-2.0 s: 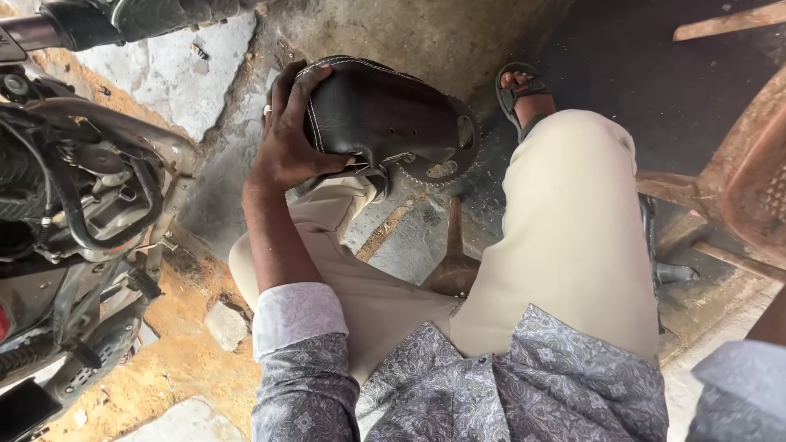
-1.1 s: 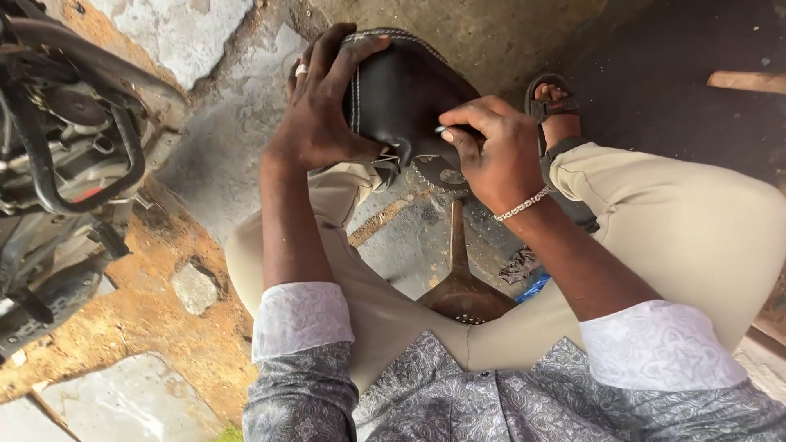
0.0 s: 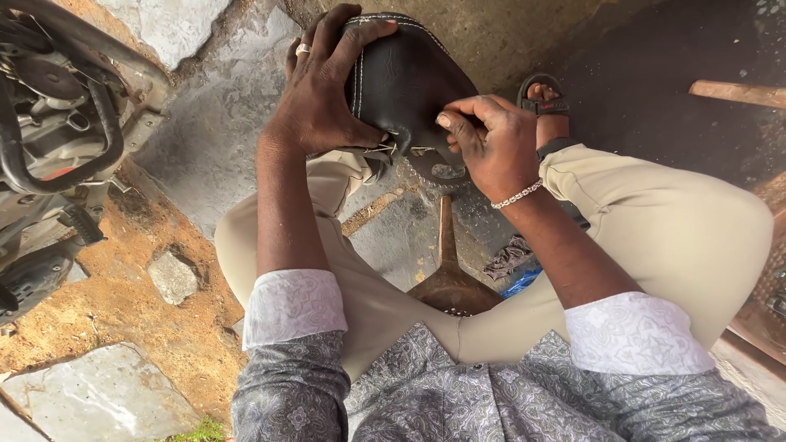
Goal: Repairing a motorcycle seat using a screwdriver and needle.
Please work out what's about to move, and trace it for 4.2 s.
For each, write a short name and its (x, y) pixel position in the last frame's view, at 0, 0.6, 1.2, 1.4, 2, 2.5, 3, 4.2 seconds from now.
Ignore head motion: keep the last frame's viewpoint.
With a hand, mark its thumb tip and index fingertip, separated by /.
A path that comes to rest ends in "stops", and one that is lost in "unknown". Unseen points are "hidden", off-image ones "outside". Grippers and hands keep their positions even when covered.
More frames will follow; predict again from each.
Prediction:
small silver bolt: hidden (443, 111) (445, 113) (441, 119) (442, 120) (443, 120) (470, 118) (456, 128)
right hand: (440, 116)/(446, 112) (445, 117)/(447, 108) (451, 116)/(452, 95) (445, 124)/(447, 105) (441, 127)/(449, 112) (439, 126)/(449, 113) (470, 122)/(474, 107) (464, 136)/(462, 121)

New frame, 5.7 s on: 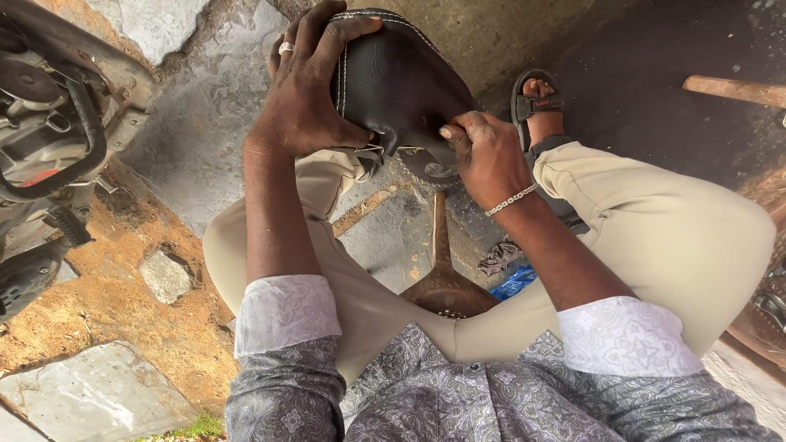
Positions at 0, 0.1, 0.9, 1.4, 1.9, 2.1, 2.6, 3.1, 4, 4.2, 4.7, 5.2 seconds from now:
right hand: (444, 129)/(454, 125) (444, 127)/(454, 126) (441, 127)/(460, 133) (444, 141)/(448, 130) (440, 137)/(447, 141) (444, 134)/(450, 144) (450, 127)/(455, 145) (451, 120)/(460, 146) (438, 136)/(445, 120) (435, 133)/(442, 118) stops

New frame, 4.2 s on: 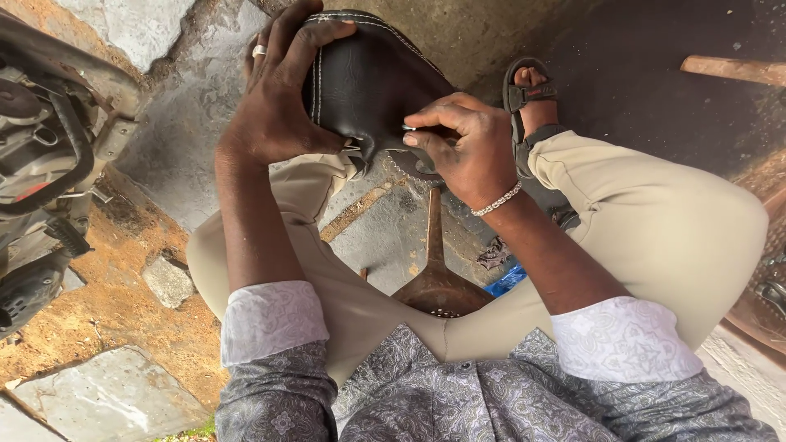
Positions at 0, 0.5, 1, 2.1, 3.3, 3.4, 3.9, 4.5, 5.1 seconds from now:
black leather seat pad with white stitching: (371, 83) (363, 84) (363, 85) (366, 85) (367, 87) (369, 87) (370, 76) (433, 19) (459, 37)
small silver bolt: (409, 126) (404, 127) (403, 130) (411, 130) (408, 127) (410, 127) (460, 141) hidden hidden
left hand: (347, 158)/(348, 30) (343, 159)/(343, 36) (345, 159)/(344, 34) (344, 160)/(348, 36) (347, 157)/(350, 38) (349, 155)/(350, 34) (345, 115)/(310, 13) (355, 122)/(209, 15) (372, 178)/(215, 49)
right hand: (405, 136)/(411, 121) (409, 133)/(408, 122) (404, 133)/(408, 123) (409, 145)/(414, 124) (396, 138)/(412, 116) (397, 134)/(412, 119) (460, 125)/(453, 124) (426, 128)/(430, 130) (448, 120)/(465, 127)

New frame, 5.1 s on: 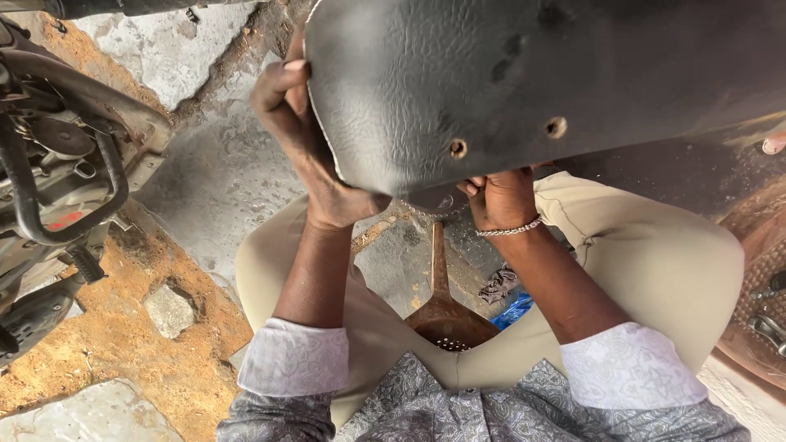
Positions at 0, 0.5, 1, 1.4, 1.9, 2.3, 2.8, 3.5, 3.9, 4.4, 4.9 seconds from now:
black leather seat pad with white stitching: (491, 80) (464, 79) (424, 92) (433, 116) (452, 145) (434, 121) (438, 144) (441, 171) (442, 160) (438, 166) (430, 156)
left hand: (413, 194)/(296, 79) (398, 178)/(299, 74) (369, 107)/(304, 90) (372, 133)/(340, 144) (406, 176)/(389, 175) (414, 204)/(379, 183) (413, 187)/(383, 189) (401, 153)/(373, 167) (406, 140)/(381, 133) (441, 133)/(410, 136) (435, 108)/(426, 96)
right hand: (472, 150)/(488, 157) (489, 141)/(500, 148) (475, 131)/(471, 160) (458, 146)/(473, 159) (455, 156)/(468, 162) (430, 175)/(436, 179) (456, 176)/(462, 178) (446, 157)/(453, 171) (454, 147)/(442, 129) (455, 137)/(453, 123) (473, 126)/(474, 85)

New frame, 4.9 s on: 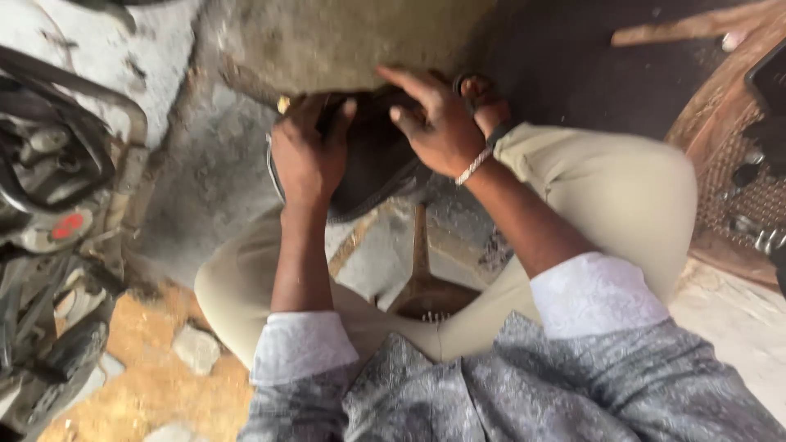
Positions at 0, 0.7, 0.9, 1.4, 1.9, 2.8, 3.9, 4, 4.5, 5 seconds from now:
black leather seat pad with white stitching: (366, 150) (358, 161) (368, 164) (361, 164) (362, 161) (373, 171) (401, 148) (421, 132) (366, 126) (378, 142)
left hand: (354, 103)/(344, 93) (379, 131)/(364, 125) (374, 136)/(362, 115) (410, 193)/(396, 164) (390, 152)/(378, 148) (377, 160)/(372, 149) (247, 59)/(240, 47) (203, 19)/(206, 19) (363, 134)/(330, 111) (376, 135)/(364, 128)
right hand: (400, 111)/(389, 72) (385, 139)/(390, 131) (394, 143)/(405, 143) (406, 164)/(407, 159) (413, 145)/(412, 129) (409, 153)/(403, 127) (363, 111)/(364, 98) (366, 101)/(366, 87) (393, 54)/(398, 49) (401, 91)/(399, 79)

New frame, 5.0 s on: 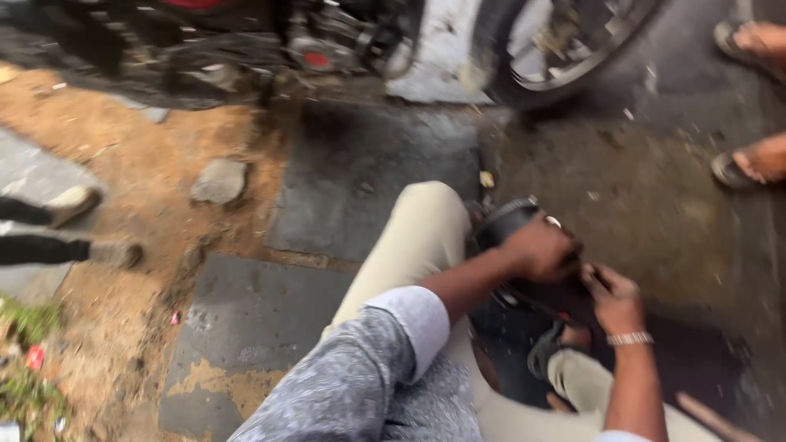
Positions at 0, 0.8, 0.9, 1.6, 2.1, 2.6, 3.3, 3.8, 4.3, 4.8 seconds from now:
black leather seat pad with white stitching: (547, 270) (540, 261) (540, 259) (539, 261) (538, 256) (534, 248) (536, 261) (530, 259) (510, 239) (567, 237)
left hand: (575, 273)/(567, 260) (582, 255)/(569, 239) (582, 255)/(566, 242) (580, 255)/(563, 244) (577, 257)/(562, 245) (579, 259)/(565, 242) (576, 259)/(563, 242) (573, 257)/(560, 239) (553, 266)/(540, 250) (580, 225)/(575, 203)
right hand: (587, 273)/(589, 267) (584, 266)/(582, 250) (584, 266)/(582, 250) (584, 258)/(582, 249) (585, 259)/(583, 248) (589, 252)/(589, 240) (589, 252)/(587, 242) (585, 251)/(582, 243) (562, 257)/(573, 248) (613, 217)/(625, 213)

